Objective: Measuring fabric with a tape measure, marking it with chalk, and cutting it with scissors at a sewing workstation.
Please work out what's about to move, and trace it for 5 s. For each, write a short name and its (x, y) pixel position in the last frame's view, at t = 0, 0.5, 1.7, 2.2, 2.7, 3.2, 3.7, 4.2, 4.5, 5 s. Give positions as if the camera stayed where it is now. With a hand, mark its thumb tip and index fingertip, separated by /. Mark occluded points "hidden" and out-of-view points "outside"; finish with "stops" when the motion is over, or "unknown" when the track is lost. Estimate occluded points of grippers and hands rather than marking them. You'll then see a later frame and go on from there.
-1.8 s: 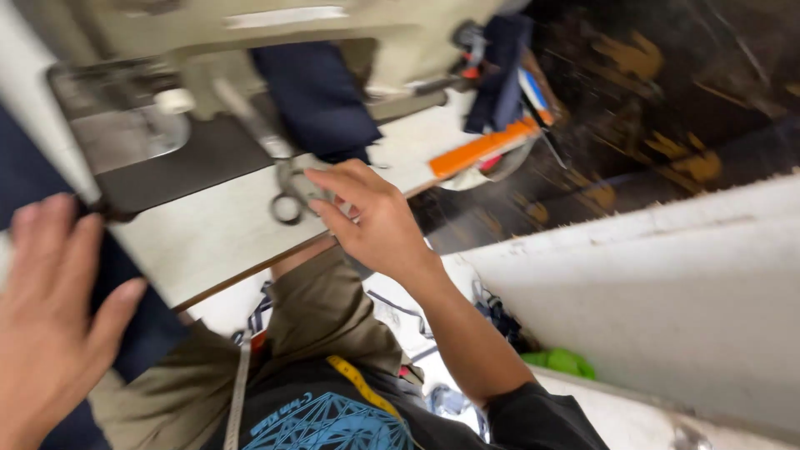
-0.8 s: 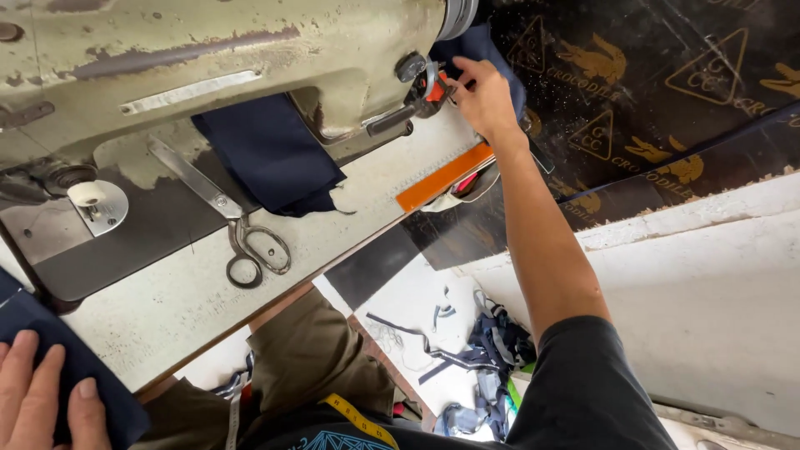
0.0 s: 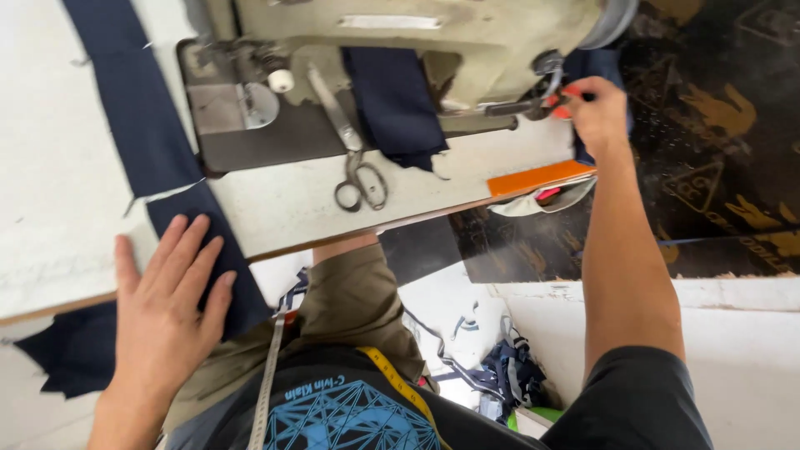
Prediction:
red tailor's chalk: (564, 103) (469, 280) hidden (282, 345) (254, 340) (227, 334) (201, 329) (174, 233) stops
yellow and white tape measure: (269, 375) (261, 417) (270, 276) (244, 315) (214, 278) (194, 271) (175, 274) (157, 277) (153, 279) (142, 273)
long navy fabric strip: (160, 169) (160, 169) (160, 169) (160, 169) (157, 152) (147, 149) (132, 152) (101, 139) (98, 139) (91, 143)
left hand: (228, 275)/(221, 244) (251, 354)/(253, 394) (133, 298)/(140, 306) (198, 292)/(189, 328) (178, 223)/(144, 181) (177, 211)/(157, 181) (161, 216)/(144, 186) (134, 215)/(106, 171) (135, 224)/(105, 169) (133, 229)/(101, 169)
right hand: (564, 101)/(569, 96) (458, 255)/(450, 264) (379, 272)/(368, 274) (247, 338)/(238, 334) (221, 300)/(209, 308) (186, 312)/(170, 313) (175, 328)/(165, 320) (139, 223)/(124, 201) (141, 221)/(130, 201) (143, 224)/(131, 198)

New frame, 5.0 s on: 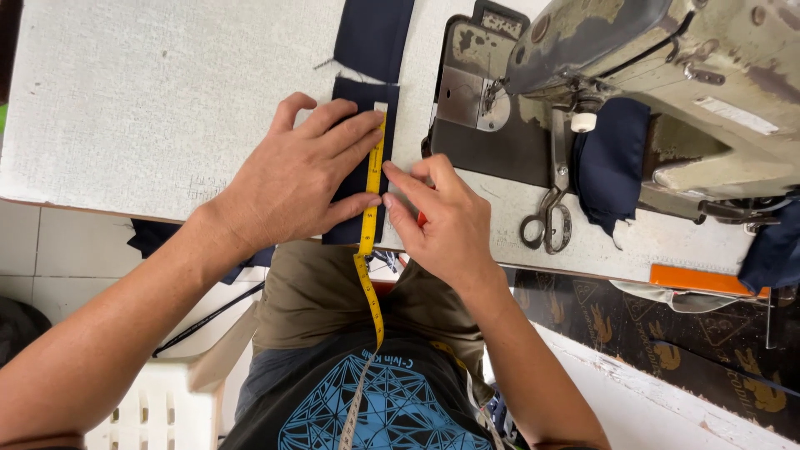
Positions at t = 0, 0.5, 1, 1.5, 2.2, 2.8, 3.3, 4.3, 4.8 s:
red tailor's chalk: (421, 219) (433, 102) (379, 98) (415, 105) (381, 217) (380, 215) (378, 218) (395, 160) (400, 191)
yellow and white tape measure: (366, 238) (358, 235) (354, 234) (353, 241) (352, 250) (353, 248) (346, 250) (337, 271) (332, 248)
long navy fabric strip: (366, 90) (366, 90) (366, 90) (366, 90) (366, 90) (366, 90) (366, 90) (373, 119) (377, 123)
left hand: (385, 200)/(377, 131) (370, 211)/(372, 138) (367, 212)/(367, 139) (366, 214)/(368, 137) (363, 243)/(372, 129) (364, 243)/(373, 127) (355, 240)/(364, 124) (356, 261)/(364, 191) (353, 160)/(361, 142)
right hand: (389, 196)/(387, 167) (430, 116)/(429, 93) (383, 100)/(380, 91) (416, 106)/(420, 119) (379, 223)/(380, 212) (379, 223)/(381, 210) (376, 223)/(377, 216) (397, 168)/(396, 168) (402, 198)/(400, 196)

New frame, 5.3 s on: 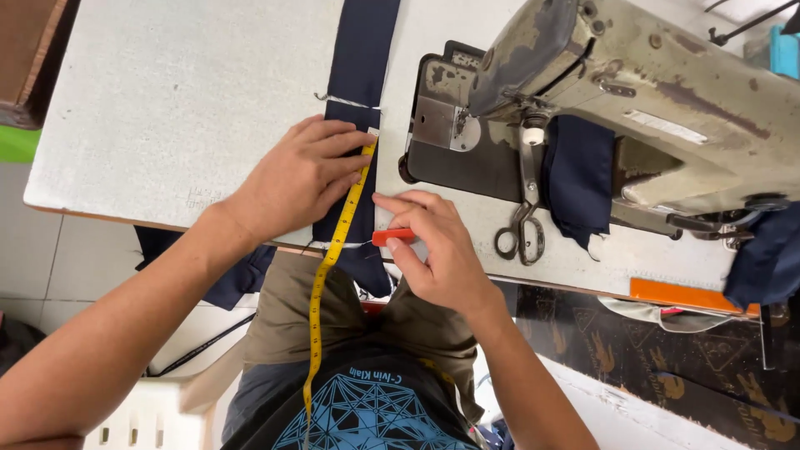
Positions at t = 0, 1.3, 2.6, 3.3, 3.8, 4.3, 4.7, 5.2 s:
red tailor's chalk: (392, 236) (396, 226) (358, 129) (368, 256) (365, 211) (357, 216) stops
left hand: (363, 177)/(372, 160) (363, 214)/(366, 163) (353, 214)/(356, 159) (359, 202)/(362, 148) (351, 240)/(361, 146) (350, 241)/(359, 145) (350, 241)/(358, 146) (334, 232)/(352, 155)
right hand: (387, 239)/(389, 237) (393, 230)/(386, 228) (368, 133)/(357, 131) (370, 257)/(358, 251) (363, 218)/(360, 209) (354, 220)/(345, 214) stops

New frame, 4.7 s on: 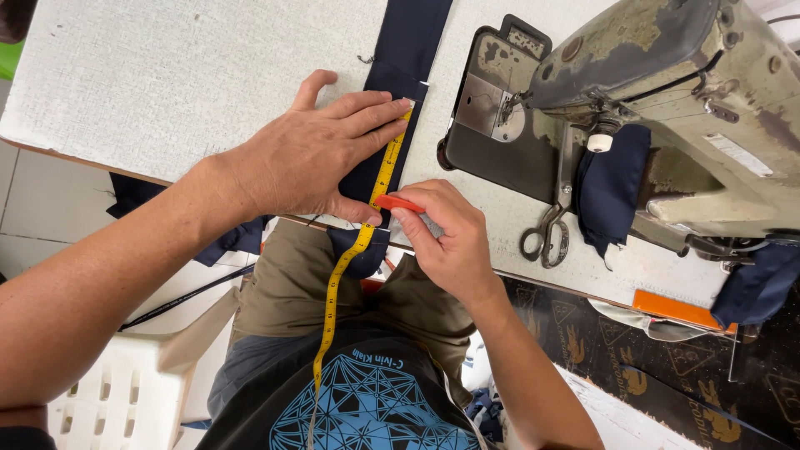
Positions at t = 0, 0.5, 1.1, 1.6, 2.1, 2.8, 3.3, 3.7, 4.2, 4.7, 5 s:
red tailor's chalk: (399, 204) (394, 204) (456, 185) (427, 176) (433, 217) (439, 226) (435, 229) (466, 180) (440, 91) (457, 107) (448, 181)
yellow and white tape measure: (360, 243) (349, 236) (357, 245) (317, 305) (377, 224) (381, 234) (385, 241) (381, 235) (373, 239) stops
long navy fabric strip: (396, 87) (386, 108) (390, 105) (414, 104) (410, 95) (403, 107) stops
left hand: (381, 225)/(402, 120) (365, 213)/(394, 130) (375, 238)/(400, 157) (383, 221)/(395, 198) (420, 136)/(429, 95) (415, 151)/(425, 121) (413, 179)/(419, 120) (405, 189)/(417, 126) (398, 194)/(410, 132) (397, 195)/(412, 130) (395, 222)/(416, 129)
right hand: (396, 206)/(386, 200) (392, 208)/(382, 200) (452, 193)/(438, 180) (428, 181)/(417, 171) (428, 215)/(427, 210) (432, 228)/(432, 227) (432, 229)/(427, 228) (464, 185)/(451, 166) (440, 99)/(433, 87) (476, 110)/(478, 133) (441, 191)/(432, 173)

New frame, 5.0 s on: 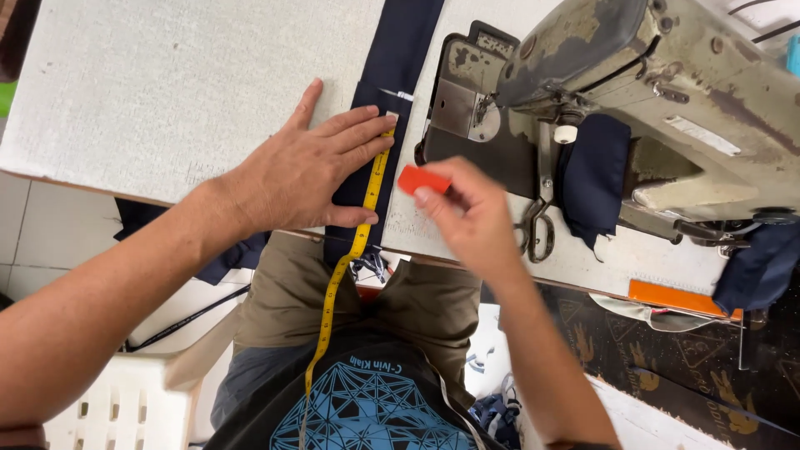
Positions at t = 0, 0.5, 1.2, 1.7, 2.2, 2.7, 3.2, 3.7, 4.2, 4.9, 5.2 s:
red tailor's chalk: (422, 181) (387, 212) (387, 215) (442, 187) (412, 189) (415, 236) (419, 236) (420, 239) (444, 165) (406, 111) (396, 114)
yellow and white tape measure: (356, 247) (353, 254) (347, 251) (357, 263) (341, 266) (350, 248) (356, 243) (367, 248) stops
long navy fabric strip: (381, 112) (381, 112) (381, 112) (379, 120) (384, 142) (378, 162) (382, 164) (375, 175) stops
left hand: (378, 225)/(392, 134) (374, 239)/(391, 132) (368, 236)/(388, 132) (379, 254)/(394, 159) (340, 167)/(350, 149) (395, 147)/(398, 130) (397, 145)/(394, 123) (394, 176)/(396, 125) (385, 216)/(388, 161) (378, 215)/(387, 153) (378, 218)/(389, 151)
right hand: (416, 191)/(407, 175) (388, 216)/(387, 205) (388, 218)/(380, 212) (438, 190)/(429, 171) (410, 195)/(400, 184) (404, 241)/(403, 237) (408, 240)/(407, 236) (410, 242)/(408, 240) (431, 173)/(427, 160) (406, 117)/(396, 109) (411, 120)/(410, 128)

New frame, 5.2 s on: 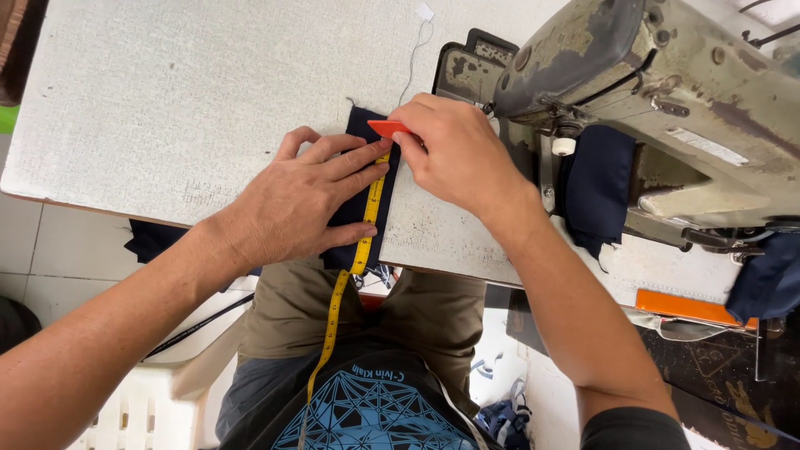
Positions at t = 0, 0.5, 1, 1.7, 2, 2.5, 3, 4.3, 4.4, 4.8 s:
red tailor's chalk: (388, 127) (422, 209) (392, 222) (386, 224) (389, 226) (694, 286) (684, 279) stops
yellow and white tape measure: (358, 265) (358, 269) (357, 272) (326, 257) (324, 284) (343, 299) outside stops
long navy fabric strip: (361, 194) (361, 194) (361, 194) (361, 194) (369, 181) (392, 183) (364, 169) (318, 222) stops
small metal thread snips: hidden hidden hidden hidden hidden hidden hidden (380, 224) (380, 232) (355, 213)
left hand: (374, 231)/(384, 163) (376, 236)/(387, 147) (376, 255)/(385, 146) (354, 230)/(363, 127) (376, 246)/(385, 165) (348, 194)/(332, 155) (331, 168)/(326, 163) (293, 246)/(275, 185) (293, 247)/(275, 187) (299, 252)/(281, 193)
right hand: (405, 132)/(404, 140) (423, 217)/(418, 204) (391, 228)/(383, 220) (390, 230)/(380, 225) (419, 249)/(416, 249) (704, 299)/(699, 281) (529, 176)/(555, 168) (391, 247)/(406, 236) (387, 252)/(404, 243) (368, 230)/(380, 227)

